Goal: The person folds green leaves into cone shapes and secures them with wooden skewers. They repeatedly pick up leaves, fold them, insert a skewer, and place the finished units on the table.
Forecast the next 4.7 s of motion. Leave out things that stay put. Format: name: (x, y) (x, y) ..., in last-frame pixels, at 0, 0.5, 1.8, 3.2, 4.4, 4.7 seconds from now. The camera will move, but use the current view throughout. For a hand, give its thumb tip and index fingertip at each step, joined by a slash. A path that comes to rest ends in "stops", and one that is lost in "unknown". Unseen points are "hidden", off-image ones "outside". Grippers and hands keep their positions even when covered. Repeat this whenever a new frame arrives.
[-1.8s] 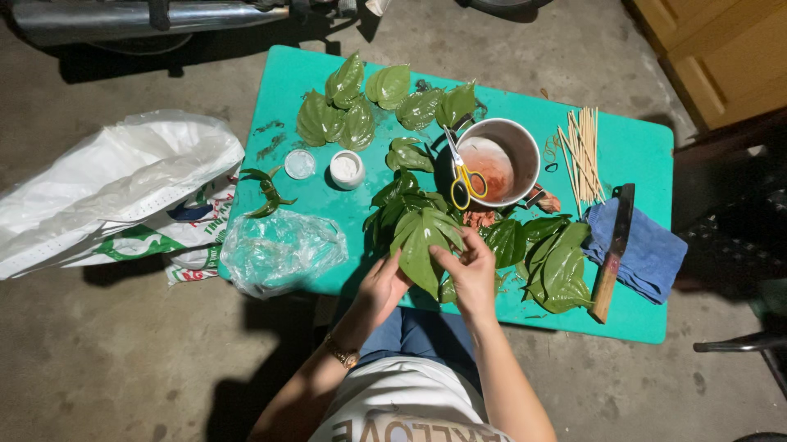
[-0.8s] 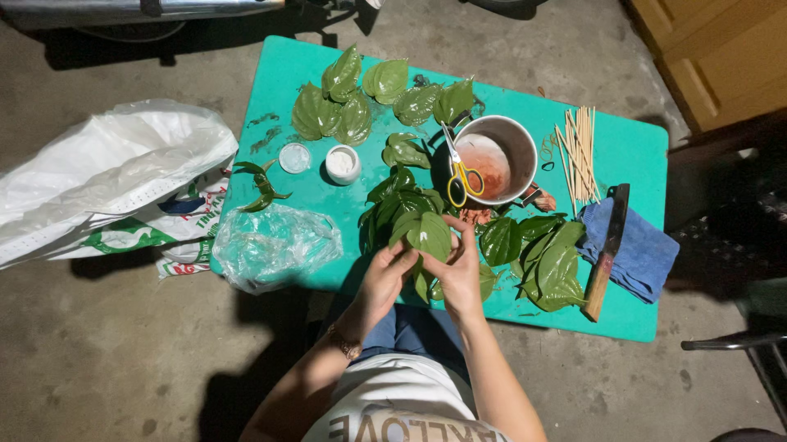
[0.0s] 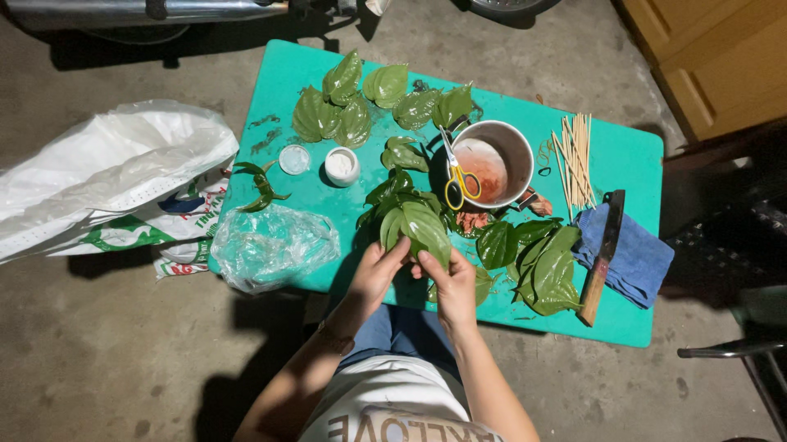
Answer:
green leaf folded into a winged cone: (417, 231) (412, 225) (403, 222) (408, 225) (415, 231) (417, 232)
left hand: (406, 241)/(418, 241) (407, 236)/(410, 233) (403, 234)/(406, 220) (410, 246)/(412, 235) (410, 251)/(413, 245) (416, 257)/(416, 248)
right hand: (422, 254)/(420, 246) (429, 249)/(438, 233) (422, 250)/(420, 249) (420, 280)/(408, 265) (425, 252)/(433, 245) (429, 252)/(438, 242)

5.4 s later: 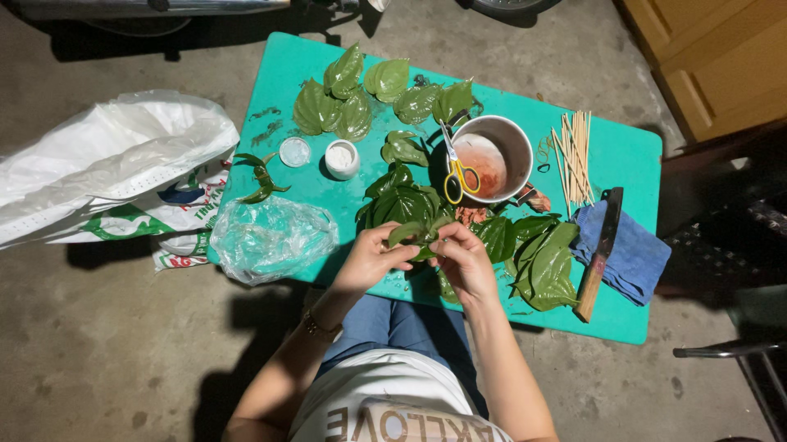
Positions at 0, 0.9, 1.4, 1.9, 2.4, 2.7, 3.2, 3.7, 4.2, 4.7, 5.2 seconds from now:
green leaf folded into a winged cone: (417, 237) (425, 213) (427, 212) (426, 213) (425, 226) (423, 229) (418, 220) (415, 226) (410, 223) (406, 220) (401, 222)
left hand: (415, 250)/(420, 238) (418, 242)/(409, 223) (422, 244)/(419, 235) (419, 240)/(417, 223) (419, 243)/(424, 224) (424, 257)/(425, 230) (417, 239)/(418, 220) (424, 252)/(422, 227) (414, 236)/(414, 222) (415, 237)/(418, 229) (404, 233)/(405, 222)
right hand: (436, 244)/(438, 238) (442, 234)/(444, 228) (445, 234)/(446, 228) (440, 239)/(440, 227) (438, 238)/(439, 228) (439, 241)/(437, 230) (435, 235)/(434, 232) (438, 238)/(436, 243) (435, 241)/(428, 248) (428, 238)/(430, 227) (419, 252)/(418, 231)

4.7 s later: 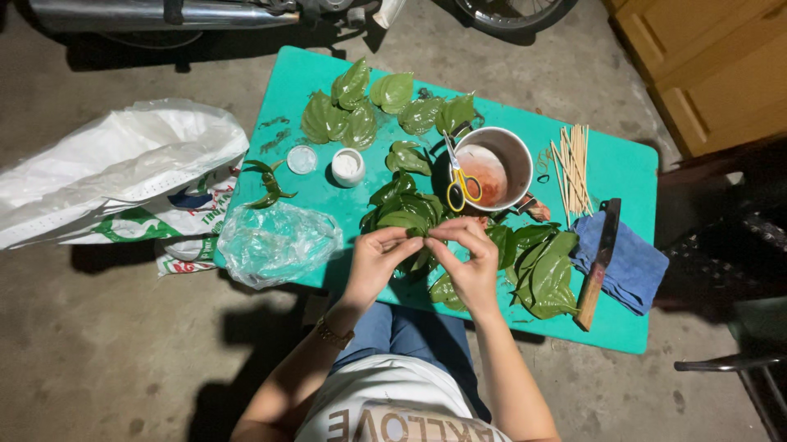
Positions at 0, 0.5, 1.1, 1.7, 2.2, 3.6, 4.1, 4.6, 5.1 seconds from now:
green leaf folded into a winged cone: (408, 226) (404, 228) (394, 235) (401, 241) (393, 251) (403, 248) (383, 246) (326, 249) (301, 220)
left hand: (416, 243)/(420, 236) (406, 239)/(406, 229) (406, 250)/(410, 240) (405, 247)/(409, 235) (399, 265)/(390, 239) (409, 247)/(409, 233) (378, 250)/(374, 242) (323, 260)/(320, 253) (299, 229)/(293, 221)
right hand: (430, 244)/(432, 233) (421, 256)/(420, 236) (413, 265)/(411, 247) (428, 250)/(427, 240) (407, 270)/(407, 258) (560, 189)/(559, 187) (412, 256)/(410, 247) (340, 263)/(336, 260) (550, 253)/(555, 249)

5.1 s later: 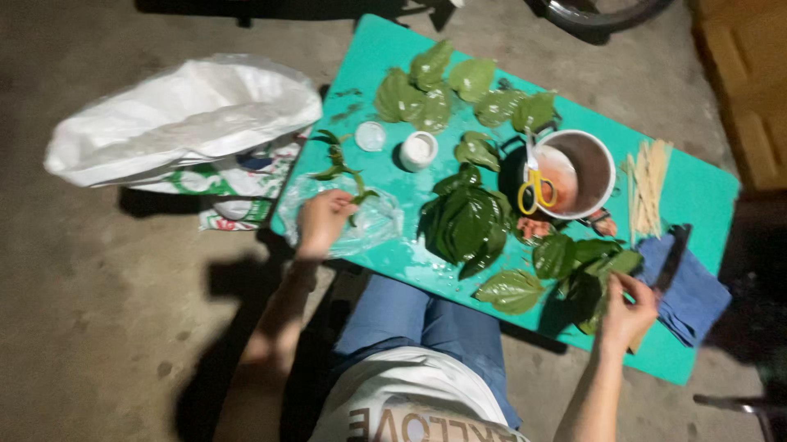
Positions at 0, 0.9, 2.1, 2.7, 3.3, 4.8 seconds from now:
knife with wooden handle: (668, 268) (699, 293) (434, 259) (405, 246) (403, 239) (406, 248)
left hand: (355, 207)/(350, 199) (343, 200)/(338, 195) (353, 204)/(357, 193) (347, 211)/(340, 199) (349, 204)/(352, 198) (475, 226)/(472, 224)
right hand: (612, 274)/(618, 271) (671, 319)/(685, 325) (461, 311)/(469, 289) (436, 286)/(438, 264) (431, 278)/(431, 250) (508, 249)/(513, 236)

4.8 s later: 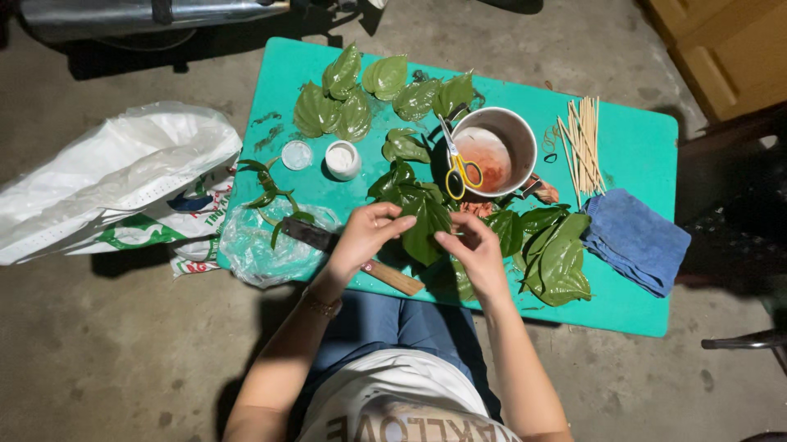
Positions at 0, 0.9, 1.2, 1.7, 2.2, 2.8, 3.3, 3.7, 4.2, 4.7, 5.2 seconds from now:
glossy green betel leaf: (422, 225) (392, 220) (374, 220) (357, 216) (319, 220) (312, 217) (328, 210) (336, 207) (346, 212) (336, 205) (313, 207)
yellow-handled scissors: (456, 162) (456, 162) (456, 159) (452, 159) (375, 159) (366, 161) (369, 212) (377, 225) (391, 235) (403, 228) (366, 159)
left hand: (408, 222)/(407, 221) (376, 225)/(383, 214) (357, 221)/(364, 208) (336, 212)/(344, 201) (299, 217)/(307, 211) (292, 216)/(299, 207) (304, 211)/(316, 200) (314, 208)/(327, 196) (322, 214)/(333, 201) (311, 210)/(322, 199) (290, 209)/(299, 198)
right hand: (443, 238)/(446, 224) (442, 203)/(447, 189) (461, 183)/(476, 169) (460, 179)/(468, 164) (392, 174)/(394, 160) (379, 176)/(383, 163) (388, 229)/(391, 214) (396, 242)/(395, 226) (412, 239)/(411, 243) (421, 234)/(416, 235) (366, 169)/(380, 161)

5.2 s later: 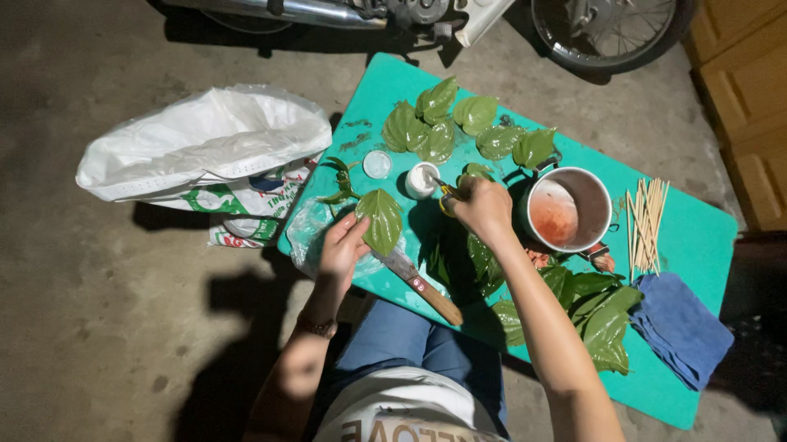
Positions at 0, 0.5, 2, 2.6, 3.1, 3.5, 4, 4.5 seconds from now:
glossy green betel leaf: (379, 221) (377, 219) (407, 231) (433, 250) (436, 254) (452, 257) (459, 256) (465, 256)
yellow-handled scissors: (448, 189) (455, 197) (536, 219) (546, 228) stops
left hand: (364, 219)/(373, 210) (364, 219)/(373, 208) (390, 229)/(402, 219) (419, 245)/(429, 235) (422, 251)/(433, 239) (447, 273)/(449, 241) (459, 275)/(455, 244) (462, 273)/(463, 250)
right hand: (445, 199)/(459, 194) (469, 202)/(471, 210) (535, 240)/(537, 233) (542, 246)/(555, 237) (547, 247)/(566, 241) (476, 277)/(474, 266) (473, 280)/(481, 266) (477, 288)/(476, 274)

